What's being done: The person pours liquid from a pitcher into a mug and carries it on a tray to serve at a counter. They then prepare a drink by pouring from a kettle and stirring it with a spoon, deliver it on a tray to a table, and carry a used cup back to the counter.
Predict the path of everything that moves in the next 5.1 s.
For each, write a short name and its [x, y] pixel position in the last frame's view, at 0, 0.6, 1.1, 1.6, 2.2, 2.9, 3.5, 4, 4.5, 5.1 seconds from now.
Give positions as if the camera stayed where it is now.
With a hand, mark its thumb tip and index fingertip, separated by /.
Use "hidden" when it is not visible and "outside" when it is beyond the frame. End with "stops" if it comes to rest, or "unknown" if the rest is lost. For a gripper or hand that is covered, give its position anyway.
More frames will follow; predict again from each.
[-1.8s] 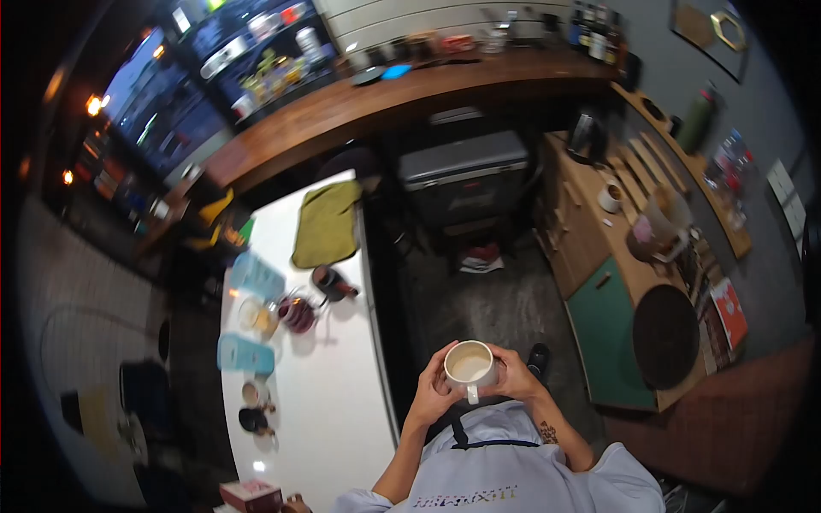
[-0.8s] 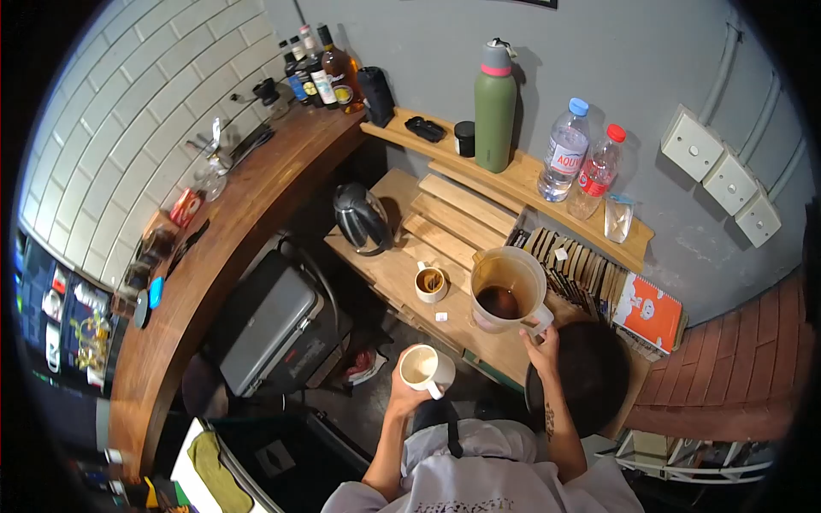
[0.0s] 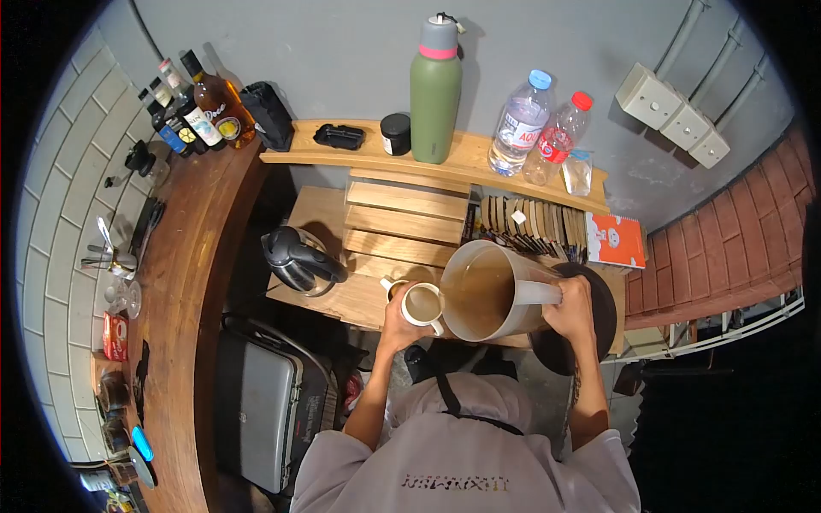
wide white mug: [422, 305] [426, 310] [425, 309] [424, 308] [421, 306] [411, 303] [414, 315] [527, 338] [608, 335] [586, 313]
translucent plastic pitcher: [494, 291] [487, 300] [482, 296] [480, 293] [479, 292] [480, 290] [485, 287] [478, 284] stops
right hand: [543, 301]/[548, 295] [530, 304]/[539, 296] [519, 301]/[526, 291] [516, 296]/[522, 286] [523, 294]/[530, 288] [522, 303]/[532, 301] [518, 307]/[522, 303] [566, 357]/[570, 320] [600, 354]/[620, 320] [579, 324]/[593, 304]

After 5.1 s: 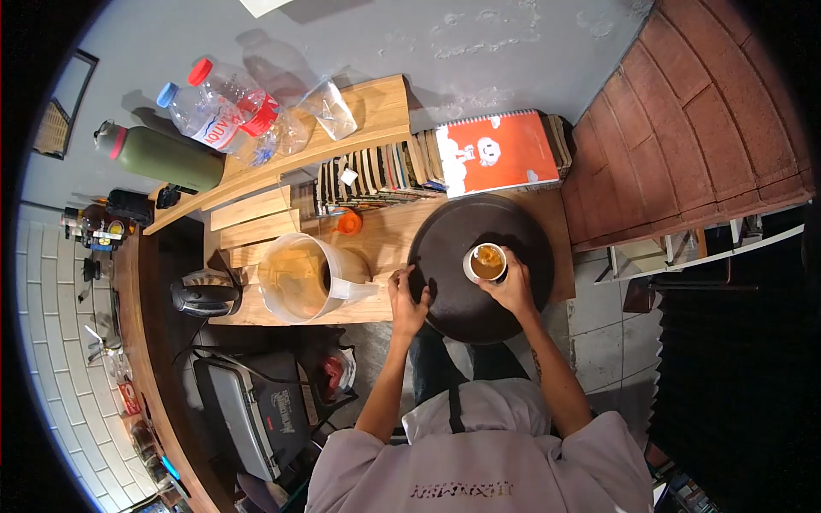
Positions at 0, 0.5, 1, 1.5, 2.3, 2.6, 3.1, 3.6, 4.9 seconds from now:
wide white mug: [486, 263] [482, 264] [490, 297] [593, 376] [688, 445] [706, 449] [696, 478] [680, 509] outside
round dark serving tray: [481, 268] [479, 268] [484, 299] [586, 370] [686, 439] [706, 443] [696, 474] [679, 506] outside
left hand: [427, 291]/[414, 265] [419, 264]/[405, 247] [422, 276]/[415, 268] [598, 333]/[604, 305] [730, 411]/[735, 402] [746, 424]/[748, 422] [727, 466]/[727, 467] [704, 505]/[702, 508] outside
right hand: [477, 280]/[498, 248] [543, 262]/[554, 256] [571, 318]/[575, 313] [631, 440]/[628, 437] [670, 492]/[669, 494] [688, 490]/[683, 492] [680, 509]/[675, 511] outside outside

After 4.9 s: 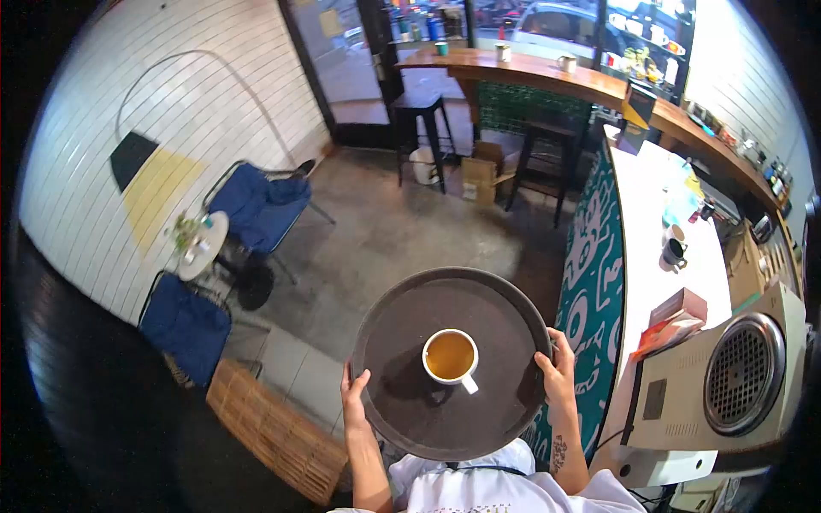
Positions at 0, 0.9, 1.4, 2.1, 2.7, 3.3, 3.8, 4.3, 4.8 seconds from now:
wide white mug: [450, 358] [500, 157] [529, 108] [539, 82] [543, 83] [543, 83] [543, 83] [545, 77] [564, 63]
round dark serving tray: [450, 364] [496, 146] [529, 98] [539, 74] [542, 78] stops
tall white mug with gold handle: [567, 63] [567, 63] [567, 63] [567, 63] [569, 63] [588, 69] stops
left hand: [365, 372]/[358, 352] [447, 136]/[450, 138] [493, 93]/[489, 92] [511, 66]/[507, 67] [515, 69]/[511, 71] [518, 71]/[515, 74] stops
right hand: [533, 355]/[540, 332] [544, 160]/[551, 153] [568, 105]/[569, 103] [571, 81]/[574, 80] [567, 68]/[574, 63] [584, 74]/[589, 69] [588, 59]/[599, 53] [552, 67]/[546, 59] [560, 57]/[567, 55]

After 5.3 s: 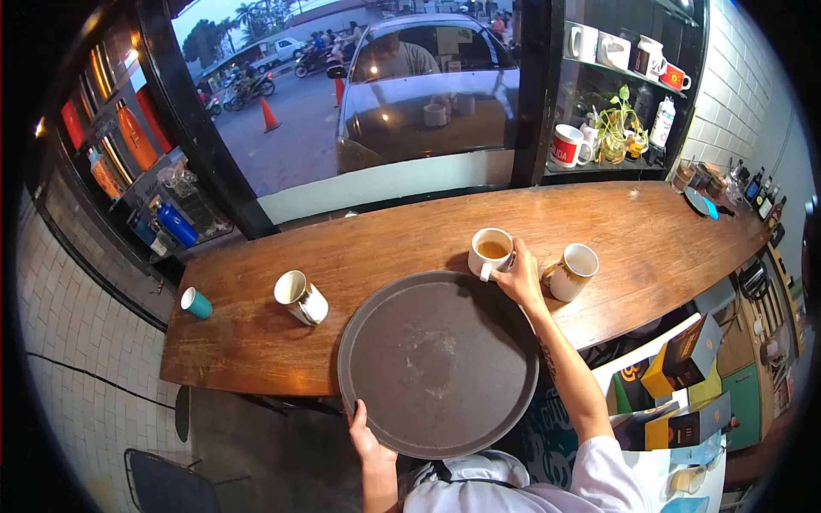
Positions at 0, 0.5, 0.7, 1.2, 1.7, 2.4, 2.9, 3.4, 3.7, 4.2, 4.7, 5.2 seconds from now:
round dark serving tray: [437, 364] [439, 365] [440, 366] [449, 372] [445, 397] [313, 512] [270, 506] [264, 487] [274, 483] [290, 476] [289, 478] [286, 507]
tall white mug with gold handle: [572, 272] [576, 268] [576, 267] [578, 276] [524, 346] outside outside [233, 436] [262, 412] [296, 386] [296, 376] [235, 488]
left hand: [357, 400]/[362, 385] [359, 400]/[363, 384] [362, 402]/[366, 387] [370, 415]/[387, 398] [374, 447]/[393, 429] outside outside outside unknown
right hand: [483, 268]/[504, 240] [543, 295]/[549, 290] [541, 290]/[555, 274] [552, 294]/[549, 307] [528, 382]/[524, 393] outside outside [243, 444]/[251, 448] [269, 413]/[277, 421] [298, 393]/[301, 387] [299, 379]/[305, 379] [246, 491]/[250, 488]

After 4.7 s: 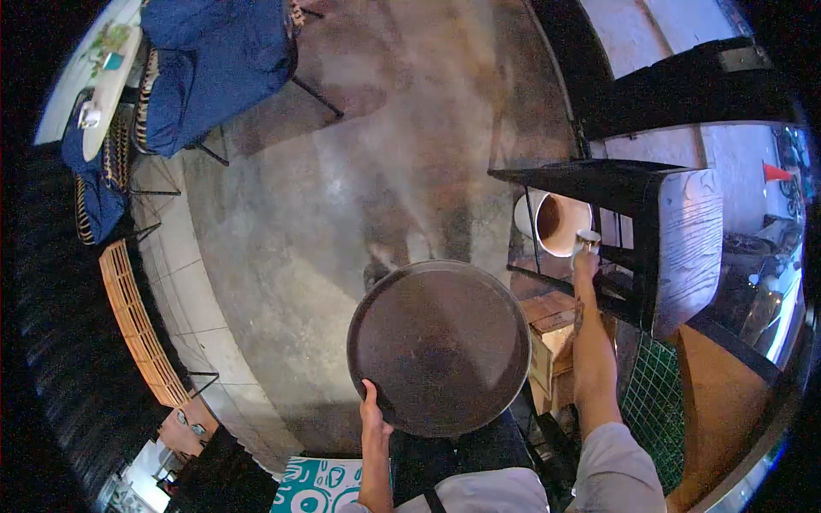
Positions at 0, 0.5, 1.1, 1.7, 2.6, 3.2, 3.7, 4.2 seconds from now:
round dark serving tray: [439, 348] [390, 386] [228, 503] outside outside outside outside outside
tall white mug with gold handle: [586, 246] [422, 400] outside outside outside outside outside outside
left hand: [364, 377]/[385, 376] [323, 430]/[345, 414] outside outside outside outside outside outside
right hand: [578, 246]/[577, 253] [426, 434]/[434, 425] outside [151, 485]/[156, 474] [177, 507]/[182, 506] outside outside outside

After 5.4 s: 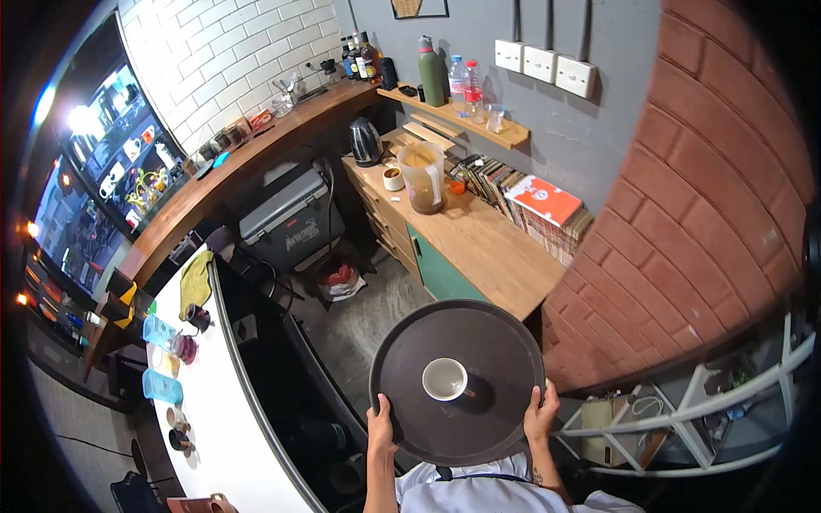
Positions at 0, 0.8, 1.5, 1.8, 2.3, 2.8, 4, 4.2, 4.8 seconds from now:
round dark serving tray: [457, 382] [475, 258] [485, 254] [485, 256] [480, 252] [480, 252] hidden hidden hidden
tall white mug with gold handle: [445, 380] [471, 255] [480, 240] [480, 246] [391, 227] [245, 331] [238, 503] outside outside
left hand: [380, 392]/[397, 395] [427, 248]/[432, 264] [440, 252]/[430, 260] [440, 254]/[430, 258] [385, 243]/[377, 235] [255, 334]/[229, 333] [234, 487]/[241, 509] [240, 501]/outside [233, 505]/outside
right hand: [536, 386]/[541, 378] [522, 276]/[527, 278] [498, 253]/[504, 244] [488, 255]/[489, 257] [409, 231]/[410, 232] [263, 328]/[266, 328] [215, 461]/[213, 466] [198, 441]/[196, 444] [182, 425]/[188, 426]

